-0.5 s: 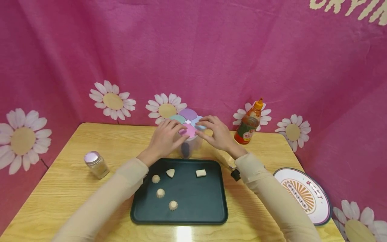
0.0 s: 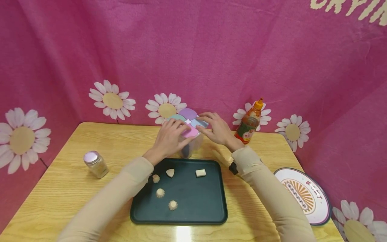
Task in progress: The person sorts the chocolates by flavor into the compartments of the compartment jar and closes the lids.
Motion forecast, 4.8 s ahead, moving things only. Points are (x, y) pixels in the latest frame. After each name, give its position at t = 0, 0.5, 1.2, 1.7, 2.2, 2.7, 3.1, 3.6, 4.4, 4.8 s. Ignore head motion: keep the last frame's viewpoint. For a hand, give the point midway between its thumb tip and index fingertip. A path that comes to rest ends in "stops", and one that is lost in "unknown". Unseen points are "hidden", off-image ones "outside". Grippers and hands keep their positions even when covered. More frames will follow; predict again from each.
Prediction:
metal tongs with yellow tips: (229, 161) (229, 161) (229, 161) (229, 161) (229, 161) (229, 161) (229, 161) (229, 161) (229, 161) (239, 163)
left hand: (194, 133) (186, 133) (175, 127) (180, 132) (184, 134) (185, 131) (182, 124) (182, 120) stops
right hand: (199, 124) (200, 127) (195, 136) (191, 136) (190, 134) (190, 131) (194, 127) (196, 120) (233, 151) (245, 165)

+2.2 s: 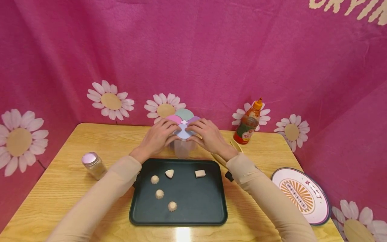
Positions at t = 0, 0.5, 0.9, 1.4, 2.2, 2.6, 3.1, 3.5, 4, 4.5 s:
metal tongs with yellow tips: (235, 150) (235, 150) (235, 150) (235, 150) (235, 150) (238, 165) (238, 165) (238, 165) (242, 162) (234, 175)
left hand: (183, 135) (184, 132) (181, 125) (181, 120) stops
right hand: (189, 135) (190, 131) (193, 127) (195, 121) (233, 151) (244, 165) (242, 167) (242, 167) (248, 163) (242, 174)

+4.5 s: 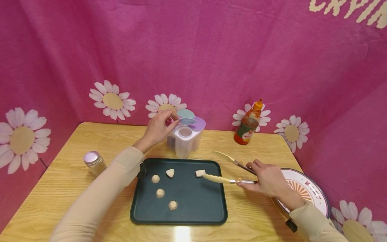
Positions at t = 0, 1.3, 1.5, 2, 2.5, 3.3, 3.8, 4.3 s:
metal tongs with yellow tips: (236, 171) (224, 175) (223, 168) (218, 142) (211, 137) (203, 168) (197, 172) (198, 175)
rectangular white chocolate: (200, 173) (197, 173) (195, 164) (190, 135) (182, 152) hidden hidden hidden
right hand: (243, 174) (233, 175) (232, 169) (229, 145) (224, 140) (213, 169) (206, 173) (208, 174)

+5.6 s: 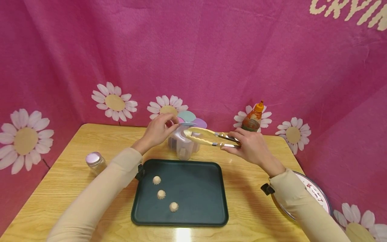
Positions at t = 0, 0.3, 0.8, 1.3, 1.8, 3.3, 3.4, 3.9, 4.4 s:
metal tongs with yellow tips: (216, 139) (217, 138) (218, 145) (215, 170) (210, 189) (204, 201) (204, 201) (217, 175) (225, 143)
round ridged white chocolate: (174, 207) (174, 207) (174, 207) (174, 207) (174, 207) (173, 205) (173, 203) (182, 172) (193, 135)
right hand: (227, 142) (226, 141) (229, 148) (224, 171) (219, 188) (215, 199) (215, 199) (226, 175) (235, 146)

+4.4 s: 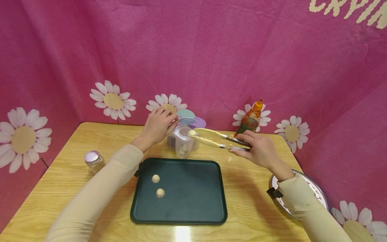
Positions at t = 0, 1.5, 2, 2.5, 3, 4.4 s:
metal tongs with yellow tips: (224, 141) (205, 177) (193, 189) (188, 189) (191, 188) (214, 136)
round ridged white chocolate: (160, 193) (160, 193) (160, 193) (160, 193) (163, 190) (186, 130)
right hand: (234, 145) (215, 176) (203, 187) (198, 187) (201, 185) (224, 138)

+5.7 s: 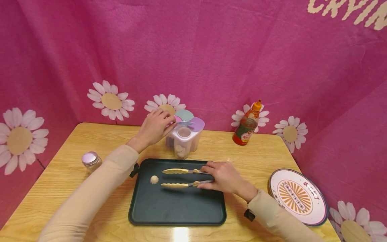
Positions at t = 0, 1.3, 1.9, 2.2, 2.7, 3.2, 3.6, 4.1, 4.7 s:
metal tongs with yellow tips: (191, 178) (193, 182) (208, 172) (213, 160) (217, 140) (215, 137) (221, 142) (228, 153) (232, 155)
round ridged white chocolate: (154, 179) (164, 184) (178, 171) (182, 156) (186, 133) hidden hidden hidden hidden
right hand: (202, 177) (202, 180) (217, 173) (224, 162) (228, 143) (225, 140) (230, 145) (235, 154) (236, 158)

